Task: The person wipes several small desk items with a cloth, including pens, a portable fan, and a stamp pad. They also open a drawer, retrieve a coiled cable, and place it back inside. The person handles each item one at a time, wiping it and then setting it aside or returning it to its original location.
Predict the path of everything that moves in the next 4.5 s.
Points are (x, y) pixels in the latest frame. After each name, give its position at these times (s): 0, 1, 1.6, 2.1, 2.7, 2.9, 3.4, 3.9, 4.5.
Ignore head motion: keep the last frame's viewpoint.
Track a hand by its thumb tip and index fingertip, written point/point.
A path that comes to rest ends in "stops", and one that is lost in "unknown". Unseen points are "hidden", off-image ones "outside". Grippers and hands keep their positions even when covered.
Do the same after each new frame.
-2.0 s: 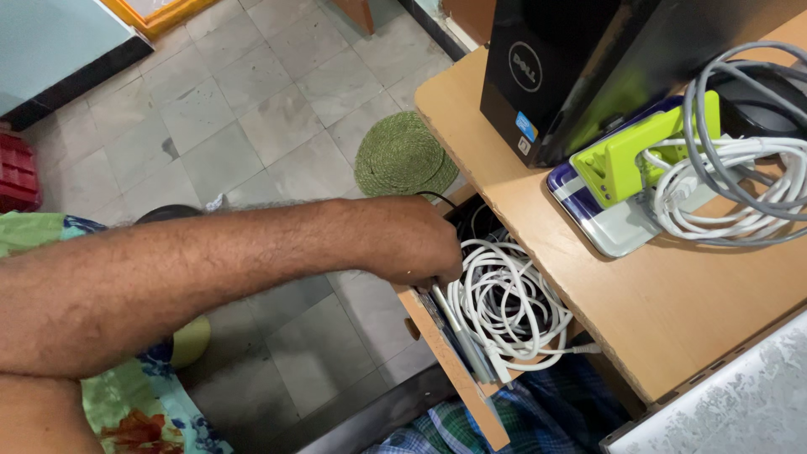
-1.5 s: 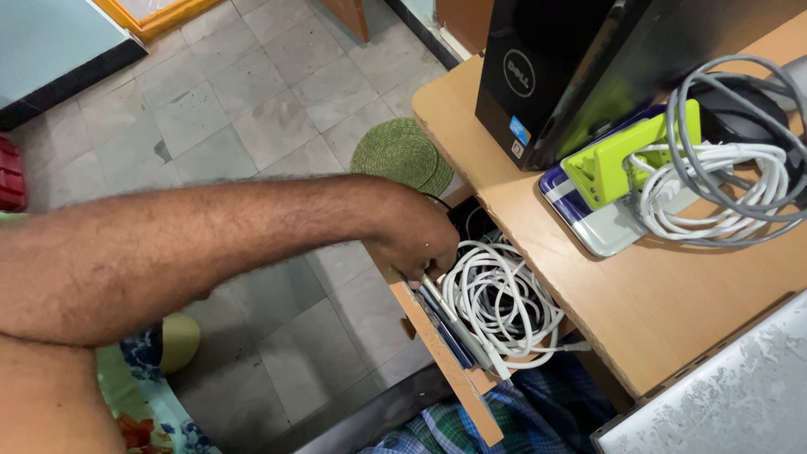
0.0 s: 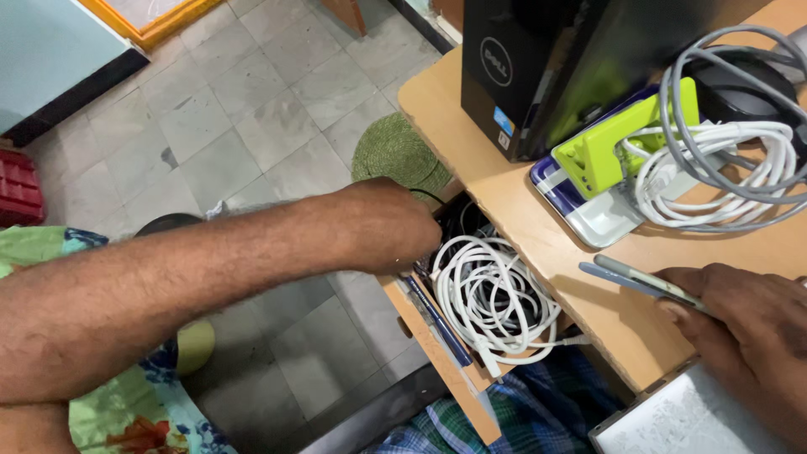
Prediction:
grey pen: (652, 284) (646, 270) (642, 269) (639, 279) (666, 323) (647, 297) outside outside outside
light blue pen: (634, 284) (633, 275) (632, 274) (625, 279) (636, 316) (627, 295) (766, 251) outside outside
dark blue pen: (436, 320) (436, 320) (436, 320) (436, 320) (436, 320) (441, 319) (478, 266) outside outside
left hand: (401, 261)/(398, 257) (406, 268)/(408, 265) (401, 270)/(417, 274) (411, 275)/(414, 268) (409, 272)/(413, 268) (406, 287)/(414, 274) (410, 239)/(397, 229) outside outside
right hand: (660, 309)/(666, 280) (663, 304)/(671, 275) (669, 310)/(676, 275) (660, 317)/(672, 286) (684, 353)/(672, 315) (666, 333)/(659, 297) (746, 298)/(763, 274) outside outside

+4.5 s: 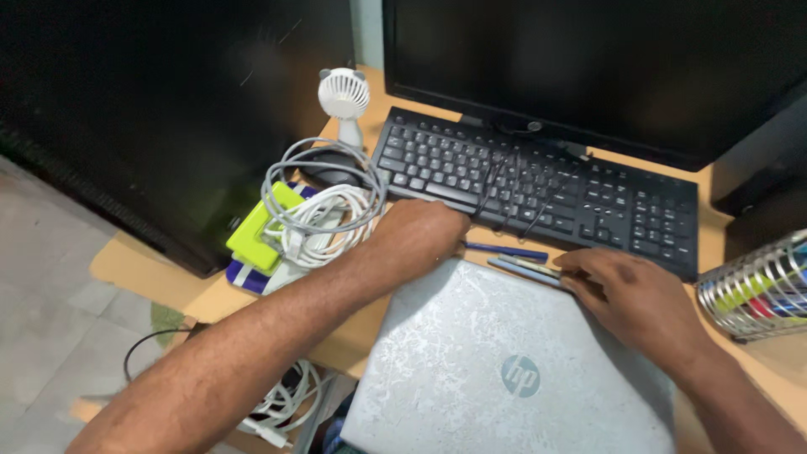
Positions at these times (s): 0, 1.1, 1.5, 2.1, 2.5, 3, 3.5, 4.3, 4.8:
dark blue pen: (504, 250) (487, 258) stops
bundle of coiled white and grey cables: (325, 208) (319, 206) (334, 203) (364, 76) (405, 69) (336, 155) (252, 296) (197, 343) (204, 351)
left hand: (455, 244)/(452, 236) (299, 325)/(291, 296) (287, 326)/(285, 296) (316, 242)/(286, 191) (341, 280)/(347, 280) (287, 248)/(295, 207) (292, 343)/(289, 283) (190, 368)/(212, 324) (198, 339)/(212, 337)
right hand: (568, 288)/(567, 270) (339, 233)/(318, 168) (353, 184)/(338, 162) (408, 45)/(383, 31) (447, 40)/(429, 31) (367, 135)/(356, 117) (306, 286)/(280, 227) (244, 360)/(244, 263) (232, 378)/(235, 276)

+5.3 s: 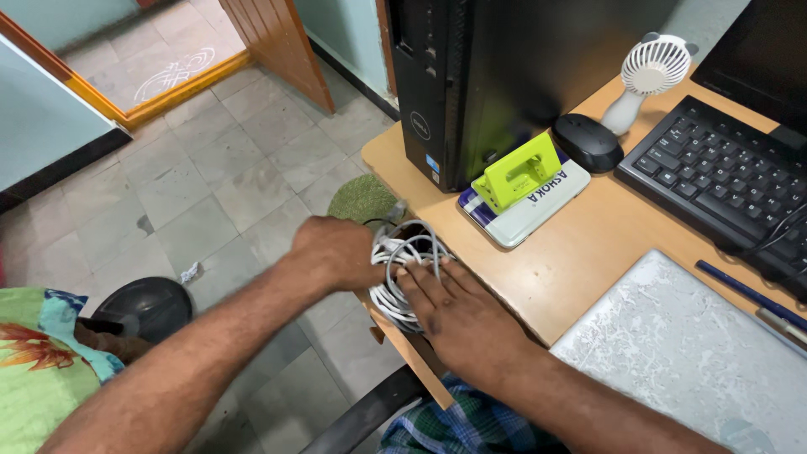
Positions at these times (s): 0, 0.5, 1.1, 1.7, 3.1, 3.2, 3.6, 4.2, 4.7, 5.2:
grey pen: (787, 329) (787, 329) (787, 329) (787, 329) (787, 329) (787, 329) outside outside outside outside
bundle of coiled white and grey cables: (406, 267) (403, 268) (410, 277) (364, 312) (407, 251) (412, 244) stops
wooden desk drawer: (401, 322) (401, 322) (401, 322) (360, 333) (412, 244) stops
left hand: (387, 272)/(352, 265) (381, 283)/(353, 255) (402, 277)/(366, 249) (335, 368)/(358, 282) (551, 313)/(551, 269) (671, 327)/(649, 292) outside outside outside outside
right hand: (436, 317)/(406, 267) (427, 306)/(418, 247) (456, 298)/(435, 252) (646, 399)/(614, 332) outside outside outside outside outside outside

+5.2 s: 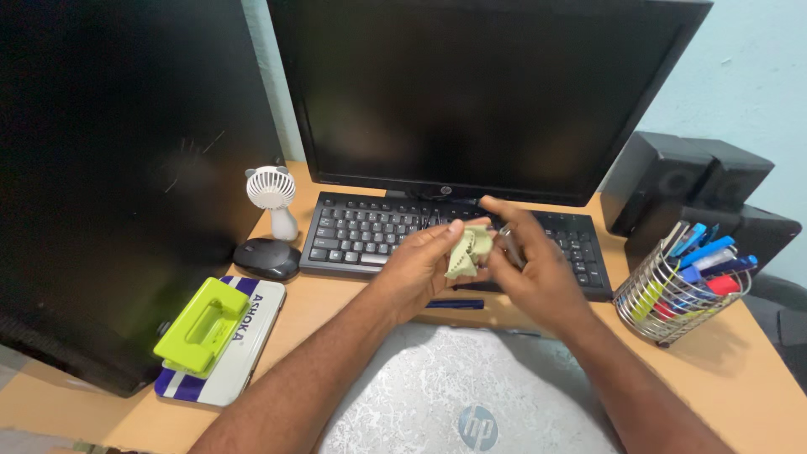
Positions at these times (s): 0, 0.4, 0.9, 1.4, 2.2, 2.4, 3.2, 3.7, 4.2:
grey pen: (511, 247) (523, 250) (534, 249) (526, 275) (485, 243) (474, 235) (441, 275) (458, 234) (480, 250)
pale green cloth: (468, 252) (474, 257) (478, 265) (465, 264) (468, 279) (478, 276) (457, 237) (475, 256) (466, 287)
left hand: (456, 222)/(490, 226) (459, 216)/(488, 221) (463, 242)/(475, 242) (455, 227)/(463, 237) (475, 245)/(492, 249) (472, 243)/(485, 238) (437, 216)/(446, 201) (460, 229)/(482, 224) (478, 240)/(494, 275)
right hand: (493, 254)/(490, 210) (497, 247)/(502, 237) (502, 245)/(496, 227) (553, 207)/(517, 217) (499, 241)/(468, 234) (496, 244)/(476, 227) (446, 289)/(441, 292) (455, 286)/(452, 301) (529, 231)/(502, 216)

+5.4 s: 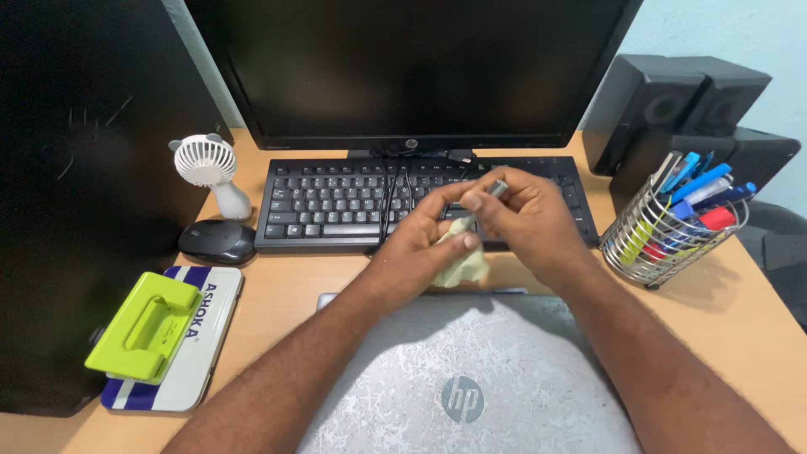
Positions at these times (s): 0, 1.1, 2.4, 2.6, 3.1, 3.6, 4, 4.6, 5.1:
grey pen: (477, 212) (491, 185) (705, 166) (677, 169) (662, 176) stops
dark blue pen: (402, 286) (402, 286) (402, 286) (402, 286) (393, 283) (427, 251) (465, 209) (463, 216) (474, 207)
pale green cloth: (462, 259) (464, 243) (462, 235) (453, 227) (382, 181) (394, 188) (445, 241) (455, 251) (458, 243)
left hand: (473, 234)/(478, 192) (464, 219)/(481, 213) (461, 211)/(477, 218) (449, 204)/(466, 209) (356, 153)/(389, 155) (374, 164)/(405, 171) (450, 225)/(460, 227) (456, 223)/(471, 244) (464, 229)/(470, 244)
right hand: (470, 200)/(468, 204) (504, 166)/(491, 173) (738, 136)/(771, 127) (675, 176)/(689, 176) (439, 271)/(439, 252) (468, 243)/(469, 231) (464, 218)/(463, 209) (478, 219)/(466, 206) (496, 187)/(499, 184)

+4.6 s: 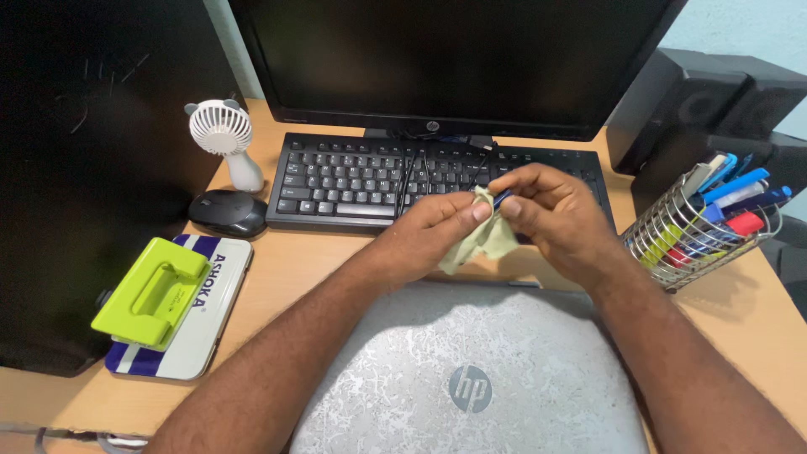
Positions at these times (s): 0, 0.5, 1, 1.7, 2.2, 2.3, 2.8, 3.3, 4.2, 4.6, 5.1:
light blue pen: (516, 284) (516, 284) (516, 284) (516, 284) (516, 284) (516, 284) (516, 284) (516, 284) (456, 282) (440, 281) (456, 277)
dark blue pen: (499, 199) (507, 191) (507, 181) (532, 179) (591, 163) (718, 130) outside outside (721, 195) stops
pale green cloth: (480, 236) (482, 228) (481, 231) (492, 235) (489, 226) (491, 227) (484, 225) (468, 200) (459, 194) (442, 179) (461, 200)
left hand: (486, 206)/(497, 230) (491, 214)/(494, 231) (490, 210)/(498, 231) (500, 217)/(508, 231) (488, 209)/(502, 228) (486, 207)/(503, 224) (487, 202)/(501, 218) (462, 179)/(483, 192) (450, 167)/(474, 183) (428, 155)/(452, 173) (457, 187)/(463, 205)
right hand: (508, 204)/(495, 190) (530, 172)/(532, 169) (512, 188)/(508, 180) (521, 176)/(513, 181) (618, 130)/(592, 124) (726, 105)/(712, 84) outside (700, 204)/(733, 170) (486, 297)/(487, 284) (470, 292)/(478, 288) (468, 288)/(484, 282)

